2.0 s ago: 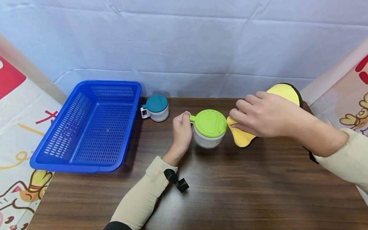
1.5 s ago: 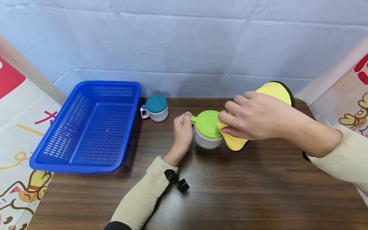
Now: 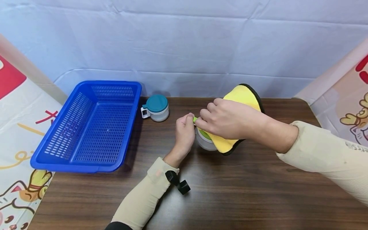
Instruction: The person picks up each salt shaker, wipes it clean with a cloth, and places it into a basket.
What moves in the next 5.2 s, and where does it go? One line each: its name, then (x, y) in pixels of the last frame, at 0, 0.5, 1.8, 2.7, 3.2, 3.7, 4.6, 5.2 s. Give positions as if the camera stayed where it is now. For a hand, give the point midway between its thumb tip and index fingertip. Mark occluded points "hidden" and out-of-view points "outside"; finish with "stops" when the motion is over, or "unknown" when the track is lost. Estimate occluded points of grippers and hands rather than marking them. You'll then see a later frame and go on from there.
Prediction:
green-lidded salt shaker: (207, 134) (209, 133) (211, 131) (207, 131) (200, 127) (193, 124) (182, 126) (165, 129)
yellow cloth with black trim: (233, 118) (238, 114) (245, 109) (267, 107) (280, 111) (276, 123) (280, 138) (276, 141)
left hand: (197, 121) (196, 121) (196, 121) (191, 121) (183, 117) (176, 115) (165, 116) (148, 117)
right hand: (215, 118) (221, 111) (226, 104) (247, 98) (274, 95) (281, 105) (282, 118) (276, 128)

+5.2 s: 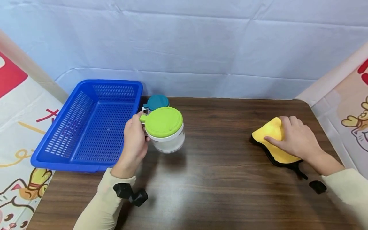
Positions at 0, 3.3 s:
green-lidded salt shaker: (166, 129) (110, 90)
yellow cloth with black trim: (277, 142) (275, 150)
left hand: (148, 117) (96, 81)
right hand: (277, 130) (275, 141)

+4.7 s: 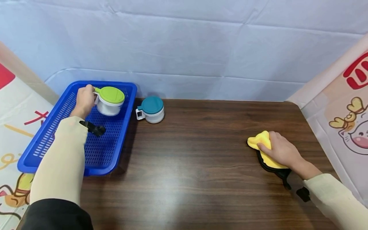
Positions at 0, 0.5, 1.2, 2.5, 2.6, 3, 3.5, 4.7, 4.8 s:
green-lidded salt shaker: (110, 100) (113, 104) (113, 104) (117, 105) stops
left hand: (100, 89) (103, 93) (103, 96) (108, 99) (108, 99) (109, 99) (108, 99) (103, 85) (104, 85)

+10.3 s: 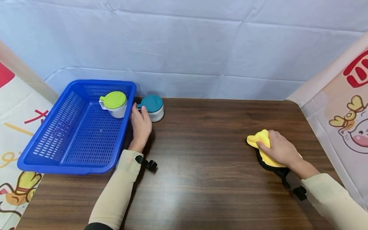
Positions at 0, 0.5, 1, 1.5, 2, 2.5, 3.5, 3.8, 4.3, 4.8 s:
yellow cloth with black trim: (267, 149) (267, 150) (268, 150) (267, 150) (267, 149) (267, 149) (267, 149) (267, 149) (267, 147) (265, 143)
left hand: (144, 105) (142, 107) (144, 113) (144, 114) (144, 113) (144, 114) (144, 114) (144, 114) stops
right hand: (267, 141) (266, 141) (266, 141) (266, 141) (267, 137) (270, 137) (266, 139) (268, 137) (267, 135) (268, 131)

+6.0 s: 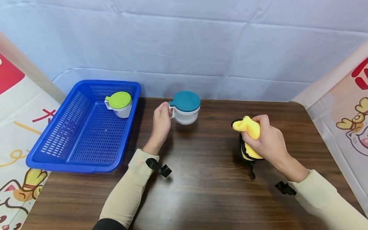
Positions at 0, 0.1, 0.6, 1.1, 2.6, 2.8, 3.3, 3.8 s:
teal-lidded salt shaker: (186, 107) (188, 108) (198, 109) (209, 109) (213, 108) (212, 108) (210, 113) (209, 116)
yellow cloth with black trim: (250, 137) (246, 137) (235, 139) (217, 139) (213, 133) (213, 134) (218, 139) (224, 140)
left hand: (172, 109) (174, 109) (182, 111) (193, 114) (198, 118) (196, 119) (193, 119) (192, 119)
right hand: (254, 127) (251, 127) (238, 129) (220, 130) (219, 125) (220, 126) (223, 130) (227, 131)

